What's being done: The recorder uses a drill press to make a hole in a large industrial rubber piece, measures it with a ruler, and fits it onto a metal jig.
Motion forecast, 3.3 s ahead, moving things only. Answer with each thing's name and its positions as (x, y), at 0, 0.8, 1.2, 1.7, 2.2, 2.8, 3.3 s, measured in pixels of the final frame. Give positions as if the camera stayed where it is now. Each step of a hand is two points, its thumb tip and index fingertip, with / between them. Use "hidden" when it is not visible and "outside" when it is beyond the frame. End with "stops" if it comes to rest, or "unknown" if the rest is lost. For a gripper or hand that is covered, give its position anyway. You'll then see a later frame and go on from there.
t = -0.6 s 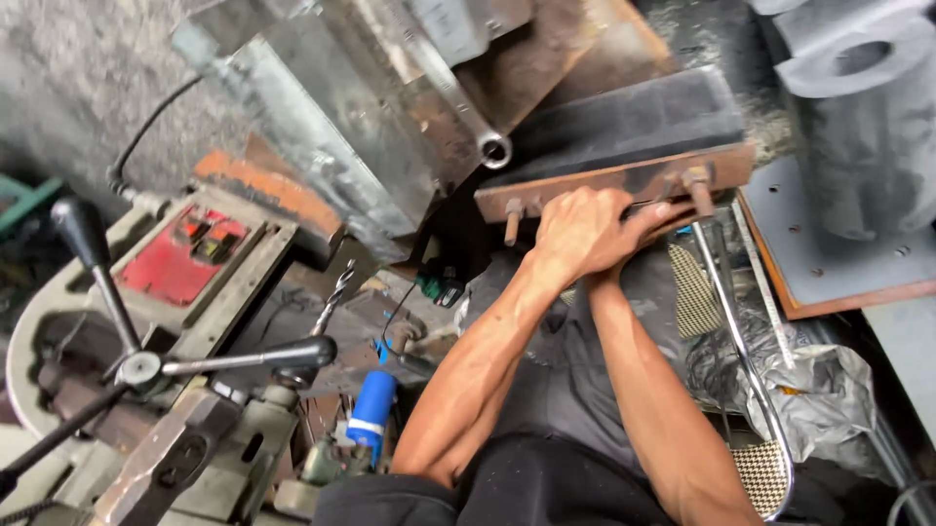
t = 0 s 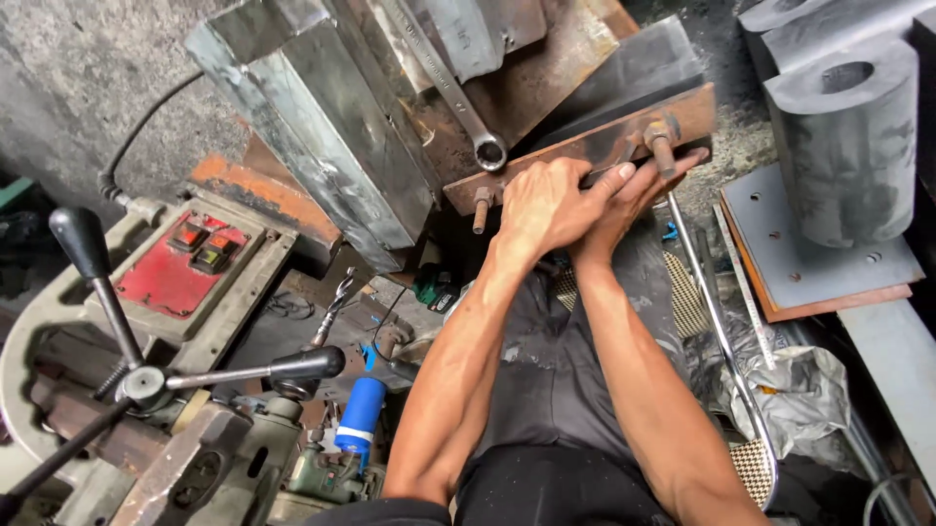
rusty metal jig plate with bolts: (581, 152) (559, 174) (531, 208) (505, 231) (583, 196) (670, 198) (626, 241)
large black rubber piece: (614, 88) (577, 107) (540, 120) (502, 137) (605, 98) (671, 100) (612, 117)
left hand: (627, 171)/(584, 192) (600, 187)/(575, 205) (576, 213)/(554, 223) (552, 244)/(522, 254) (594, 229)/(568, 234) (690, 240)/(658, 241) (654, 285)/(615, 285)
right hand: (618, 162)/(677, 150) (686, 86)/(655, 106) (645, 70)/(622, 86) (593, 121)/(583, 121) (567, 160)/(656, 132) (558, 169)/(637, 142) (539, 195)/(602, 158)

